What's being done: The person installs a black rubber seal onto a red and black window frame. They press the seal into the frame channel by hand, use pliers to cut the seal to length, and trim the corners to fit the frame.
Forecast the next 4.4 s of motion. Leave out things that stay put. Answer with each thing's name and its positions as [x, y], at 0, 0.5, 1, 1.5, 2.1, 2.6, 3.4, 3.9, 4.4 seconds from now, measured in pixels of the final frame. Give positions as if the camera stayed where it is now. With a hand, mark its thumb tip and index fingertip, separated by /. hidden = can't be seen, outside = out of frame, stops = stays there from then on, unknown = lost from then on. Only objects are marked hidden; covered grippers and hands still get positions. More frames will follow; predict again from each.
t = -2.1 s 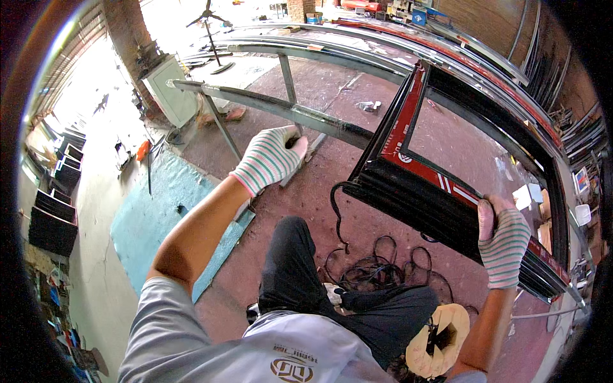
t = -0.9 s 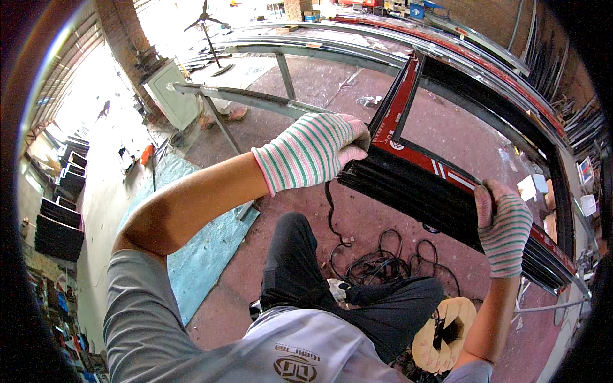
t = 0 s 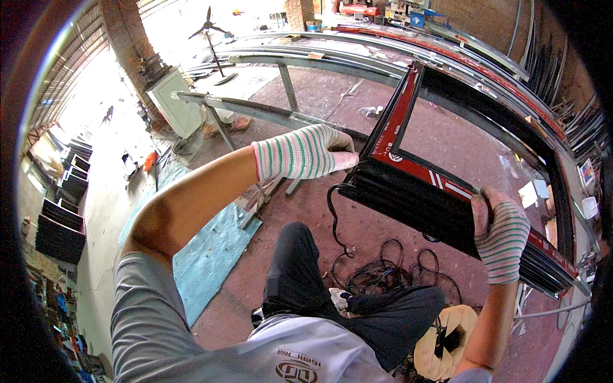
red and black window frame: [460, 174] [463, 167] [475, 166] [472, 189] stops
left hand: [352, 163]/[344, 164] [358, 161]/[350, 174] [328, 201]/[321, 195] [303, 262]/[304, 254] [300, 259]/[301, 251] stops
right hand: [480, 197]/[487, 193] [479, 200]/[485, 197] [489, 224]/[502, 204] [495, 296]/[494, 284] [527, 275]/[519, 273] [522, 277]/[510, 273] [527, 277]/[515, 272] [516, 271]/[507, 266] [505, 268]/[493, 267]

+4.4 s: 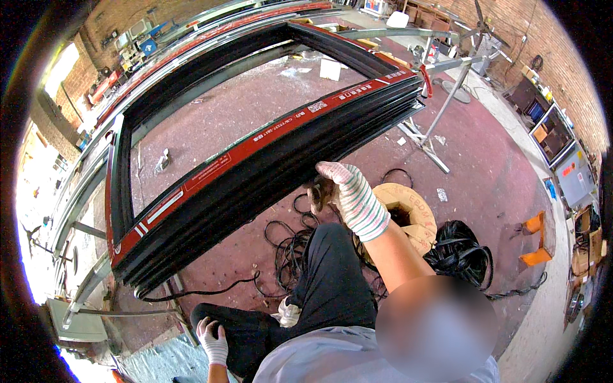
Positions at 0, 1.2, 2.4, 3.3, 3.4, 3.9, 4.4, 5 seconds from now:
right hand: [322, 165]/[313, 177] [321, 162]/[313, 177] [304, 173]/[294, 183] [266, 197]/[260, 211] [264, 200]/[259, 214] [249, 202]/[244, 219] [226, 212]/[223, 226] [219, 219]/[212, 237]

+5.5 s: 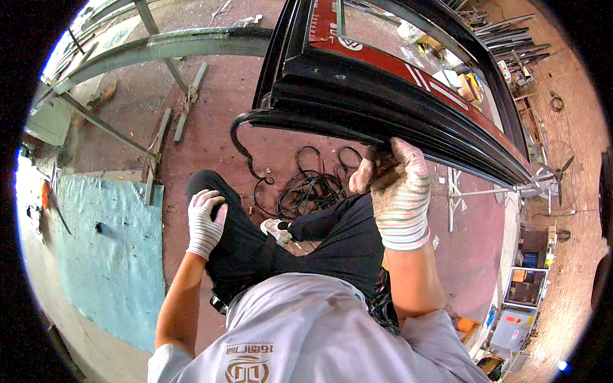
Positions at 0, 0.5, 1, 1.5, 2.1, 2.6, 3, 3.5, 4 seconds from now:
red and black window frame: [402, 72] [402, 72] [402, 72] [402, 72] [402, 72] [402, 72] [402, 72] [402, 72] [393, 60]
red-handled cutting pliers: hidden hidden hidden hidden [517, 170] [526, 163] [562, 178] [519, 180] [521, 164]
left hand: [223, 206]/[222, 199] [224, 207]/[223, 200] [224, 207]/[222, 200] [214, 210]/[212, 205] [206, 225]/[203, 219] [257, 229]/[253, 220] [324, 150]/[310, 137] [352, 116]/[345, 97] [363, 166]/[356, 139]
right hand: [405, 140]/[375, 148] [371, 128]/[341, 142] [342, 128]/[317, 145] [409, 175]/[403, 177] [515, 169]/[513, 170] [532, 165]/[526, 166] [568, 183]/[560, 182] [511, 181]/[516, 174] [513, 161]/[510, 157]

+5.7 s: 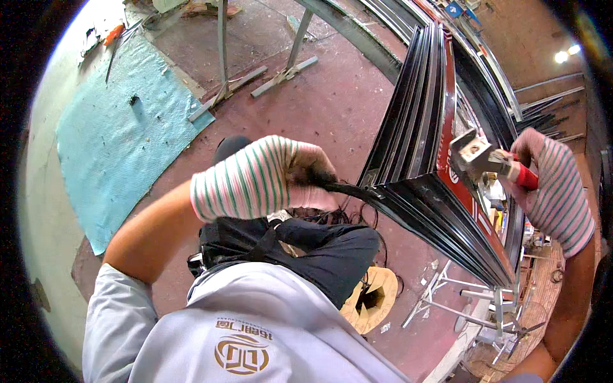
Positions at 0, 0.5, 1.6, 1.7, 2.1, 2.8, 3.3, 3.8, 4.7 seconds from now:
black rubber seal: [343, 189] [346, 197] [351, 199] [353, 200] [359, 201] [369, 195] [370, 184] [369, 179] [340, 195]
red-handled cutting pliers: [498, 165] [441, 122] [379, 143] [378, 143] [376, 146] [376, 145] [376, 138] [383, 133] [579, 152]
left hand: [330, 206]/[329, 190] [336, 188]/[320, 195] [341, 191]/[335, 194] [343, 189]/[337, 193] [340, 192]/[336, 193] [342, 190]/[340, 188] [342, 176]/[340, 177] [346, 189]/[341, 189] [347, 193]/[339, 185]
right hand: [512, 163]/[511, 132] [468, 116]/[445, 94] [408, 116]/[381, 117] [406, 115]/[379, 117] [402, 113]/[377, 112] [389, 136]/[365, 131] [386, 143]/[363, 133] [384, 143]/[365, 127] [571, 160]/[572, 153]

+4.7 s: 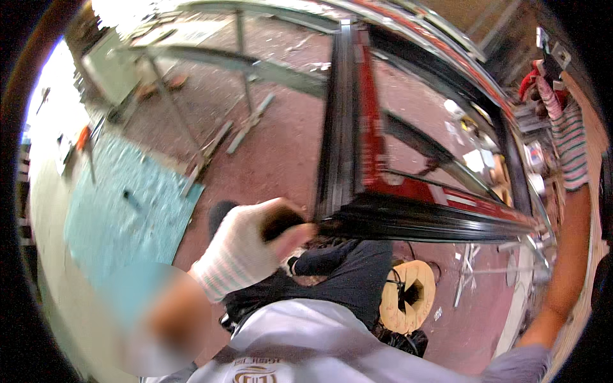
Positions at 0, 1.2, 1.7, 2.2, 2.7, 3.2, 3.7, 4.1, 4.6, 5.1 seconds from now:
black rubber seal: [316, 228] [269, 235] [299, 234] [303, 227] [299, 228] [294, 225] [298, 229] [304, 232] [306, 232] [304, 238]
red-handled cutting pliers: [541, 69] [521, 231] [517, 238] stops
left hand: [307, 232]/[300, 226] [264, 214]/[257, 213] [292, 235]/[277, 226] [296, 234]/[288, 217] [295, 236]/[291, 226] [297, 236]/[292, 225] [296, 230]/[294, 222] [296, 234]/[296, 222] [286, 208]/[290, 200] [177, 121]/[184, 120]
right hand: [535, 84]/[534, 75] [522, 223]/[524, 227] [440, 260]/[426, 261] [349, 224]/[322, 231] [349, 224]/[317, 238] [323, 226]/[309, 239] [341, 219]/[316, 232] [371, 219]/[345, 223] [396, 223]/[356, 226] [293, 267]/[287, 273]

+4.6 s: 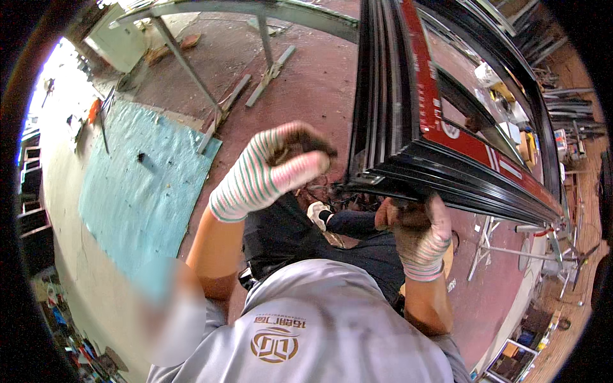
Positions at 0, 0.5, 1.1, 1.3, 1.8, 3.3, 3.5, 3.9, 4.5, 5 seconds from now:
red and black window frame: [458, 115] [458, 115] [458, 115] [466, 105] [444, 112] [480, 139] stops
black rubber seal: [345, 190] [340, 196] [340, 196] [340, 196] hidden [498, 260] [476, 256] [438, 238] [465, 235] [460, 235]
left hand: [323, 159]/[327, 150] [195, 67]/[202, 65] outside [447, 38]/[452, 27] [446, 60]/[415, 60] [499, 261]/[529, 238] [463, 294]/[491, 265] [472, 262]/[489, 254] [487, 245]/[490, 243] [486, 250]/[491, 245]
right hand: [443, 191]/[398, 187] [321, 227]/[313, 234] [320, 260]/[314, 217] [482, 244]/[473, 202] [505, 208]/[496, 189] [503, 268]/[495, 258] [504, 263]/[494, 253] [497, 255]/[486, 247] [509, 251]/[496, 252] [503, 242]/[488, 245]

